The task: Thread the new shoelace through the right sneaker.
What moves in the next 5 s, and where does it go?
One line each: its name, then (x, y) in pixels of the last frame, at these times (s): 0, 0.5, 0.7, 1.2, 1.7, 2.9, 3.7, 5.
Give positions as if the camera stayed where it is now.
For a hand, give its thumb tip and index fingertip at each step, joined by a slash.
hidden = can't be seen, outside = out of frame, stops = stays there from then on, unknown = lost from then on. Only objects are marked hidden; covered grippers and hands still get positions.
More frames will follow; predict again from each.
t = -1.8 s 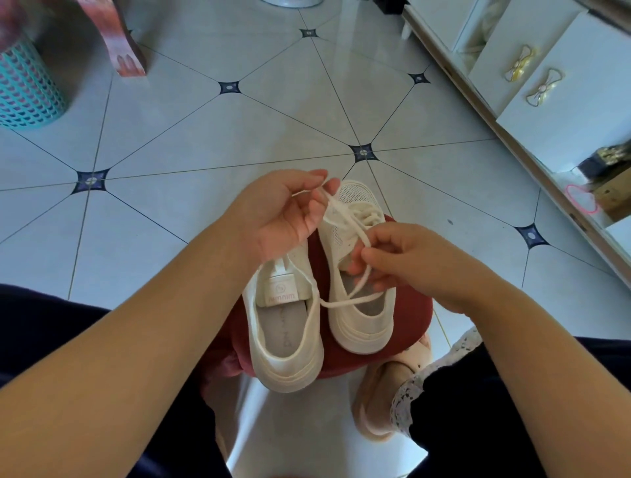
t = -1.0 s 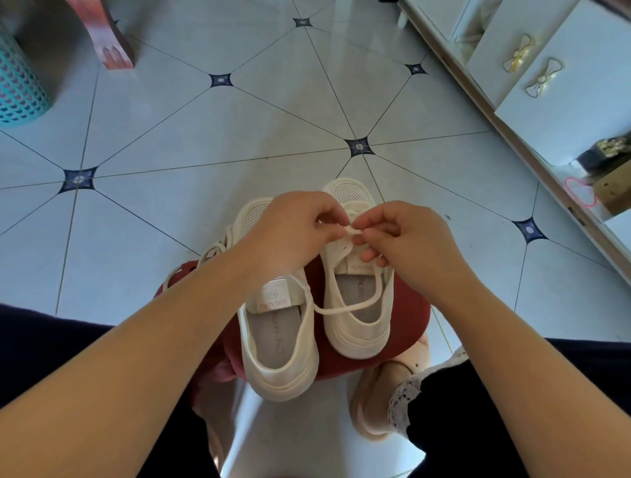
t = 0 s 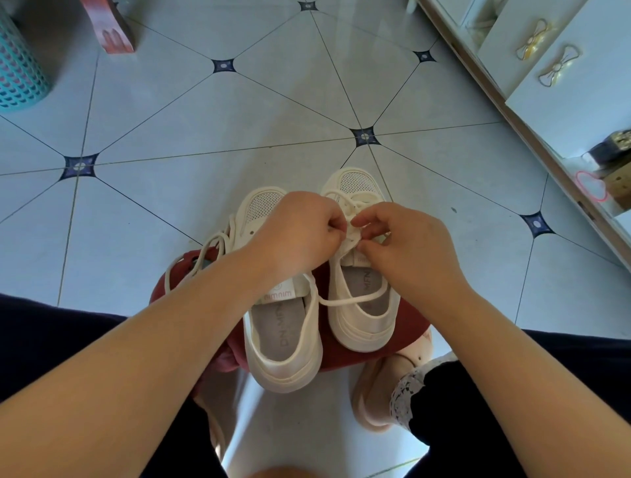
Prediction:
white shoelace: (349, 229) (355, 225) (355, 226) (361, 226) (372, 234) (366, 236) (378, 247) (363, 226)
left hand: (336, 224)/(346, 227) (341, 224)/(339, 233) (335, 230)/(337, 231) (362, 235)/(364, 220) (352, 235)/(361, 222) (348, 248)/(351, 221) (345, 246)/(348, 220) (375, 236)/(337, 202)
right hand: (357, 238)/(348, 220) (359, 239)/(347, 211) (357, 239)/(347, 209) (353, 235)/(350, 203) (458, 220)/(427, 231) (387, 269)/(366, 267) (419, 249)/(447, 296) (374, 207)/(368, 213)

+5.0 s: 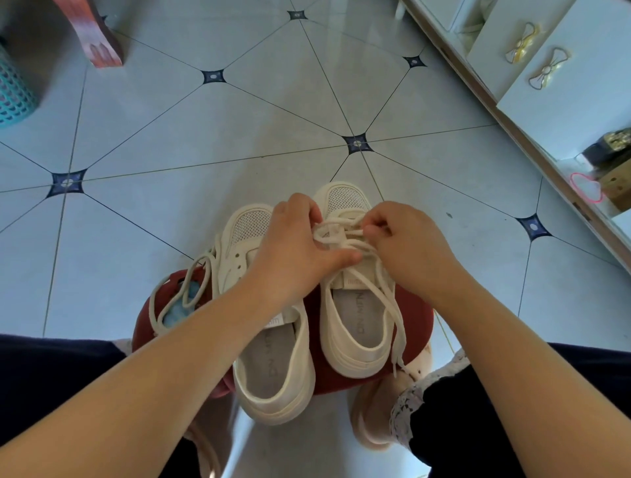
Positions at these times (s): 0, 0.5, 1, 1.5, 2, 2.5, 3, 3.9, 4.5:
left hand: (365, 254)/(325, 219) (342, 249)/(324, 217) (328, 239)/(325, 221) (317, 235)/(320, 220) (301, 250)/(318, 227) (324, 220)/(308, 200) (339, 220)/(325, 222) (342, 214)/(340, 199) (328, 205)/(330, 197)
right hand: (364, 222)/(358, 229) (368, 226)/(365, 227) (358, 236)/(348, 235) (372, 243)/(366, 247) (370, 226)/(364, 237) (374, 224)/(368, 220) (366, 216)/(369, 218) (372, 210)/(369, 216) (384, 211)/(385, 222)

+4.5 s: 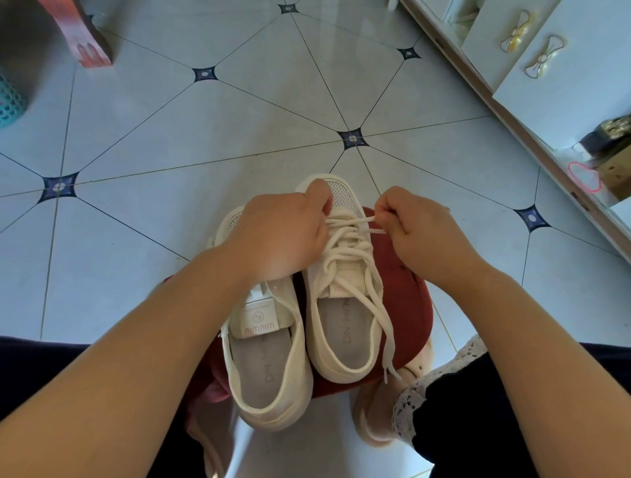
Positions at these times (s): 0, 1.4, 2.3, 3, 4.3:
left hand: (322, 203)/(324, 195) (346, 221)/(342, 234) (330, 210)/(319, 239) (343, 209)/(326, 233) (304, 248)/(318, 255)
right hand: (380, 208)/(381, 219) (337, 226)/(342, 222) (336, 234)/(343, 234) (336, 226)/(345, 230) (368, 221)/(364, 231)

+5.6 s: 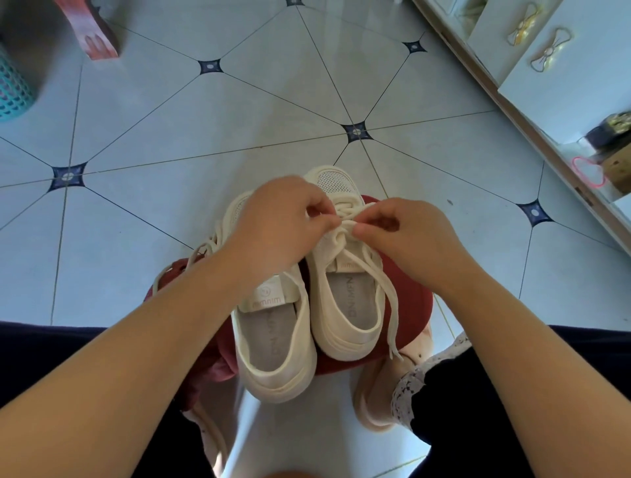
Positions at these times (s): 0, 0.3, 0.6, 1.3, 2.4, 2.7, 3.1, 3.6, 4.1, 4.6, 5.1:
white shoelace: (345, 235) (351, 236) (347, 237) (351, 232) (350, 236) (345, 239) (348, 240) (350, 240) (353, 235) (357, 238) (358, 236)
left hand: (339, 209)/(338, 211) (358, 230)/(352, 231) (348, 229)/(346, 227) (331, 215)/(329, 219) (337, 234)/(340, 223) (309, 226)/(315, 230) (327, 227)/(315, 239) (318, 224)/(319, 245) (335, 228)/(327, 239) (330, 231)/(323, 241) (343, 229)/(336, 229)
right hand: (347, 225)/(349, 226) (358, 225)/(354, 226) (354, 230)/(339, 226) (371, 215)/(366, 227) (372, 213)/(372, 222) (403, 212)/(393, 218) (364, 210)/(367, 217) (380, 213)/(377, 222) (374, 204)/(386, 224) (386, 206)/(393, 219) (370, 212)/(373, 208)

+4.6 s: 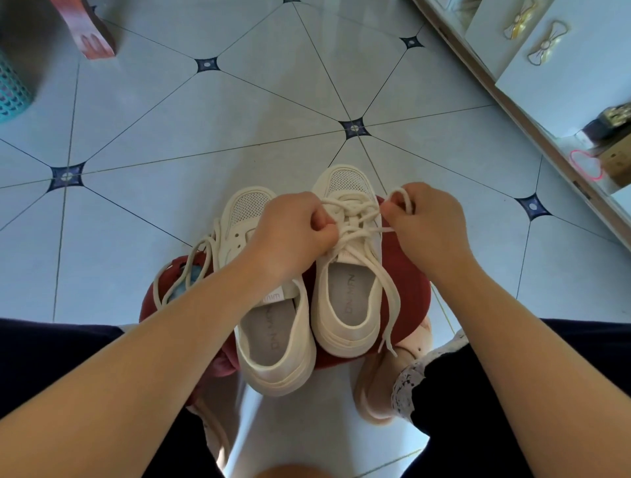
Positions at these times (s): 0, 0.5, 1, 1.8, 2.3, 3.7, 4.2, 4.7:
white shoelace: (355, 233) (355, 230) (352, 232) (342, 235) (347, 232) (355, 229) (357, 229) (350, 224)
left hand: (328, 225)/(321, 235) (340, 223)/(333, 224) (314, 222)/(321, 220) (330, 217)/(328, 236) (324, 217)/(323, 236) (346, 237)/(341, 213) (323, 227)/(335, 219) (314, 216)/(326, 221)
right hand: (383, 200)/(390, 213) (366, 206)/(370, 202) (388, 205)/(387, 212) (339, 222)/(359, 232) (354, 219)/(362, 225) (363, 224)/(366, 218) (368, 219)/(371, 226) (386, 226)/(378, 227)

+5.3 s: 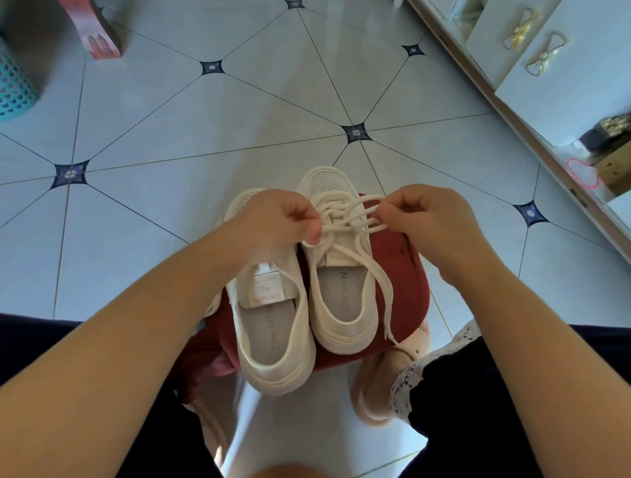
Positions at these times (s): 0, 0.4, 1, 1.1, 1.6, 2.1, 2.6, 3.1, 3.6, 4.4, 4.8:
white shoelace: (350, 228) (355, 232) (353, 234) (355, 231) (359, 232) (364, 232) (365, 230) (369, 231) (356, 237) (357, 237) (376, 246)
left hand: (319, 225)/(325, 233) (310, 238)/(325, 234) (318, 235)/(330, 234) (313, 239)/(327, 239) (351, 225)/(352, 226) (348, 217)/(332, 239) (340, 226)/(344, 237) (385, 245)/(347, 231) (334, 222)/(343, 237) (328, 194)/(322, 194) (366, 257)/(370, 242)
right hand: (376, 204)/(372, 213) (387, 215)/(377, 215) (372, 213)/(373, 215) (377, 210)/(378, 209) (370, 209)/(365, 216) (384, 212)/(377, 220) (392, 212)/(386, 217) (362, 203)/(360, 197) (379, 210)/(373, 211) (391, 202)/(405, 203) (377, 252)/(389, 261)

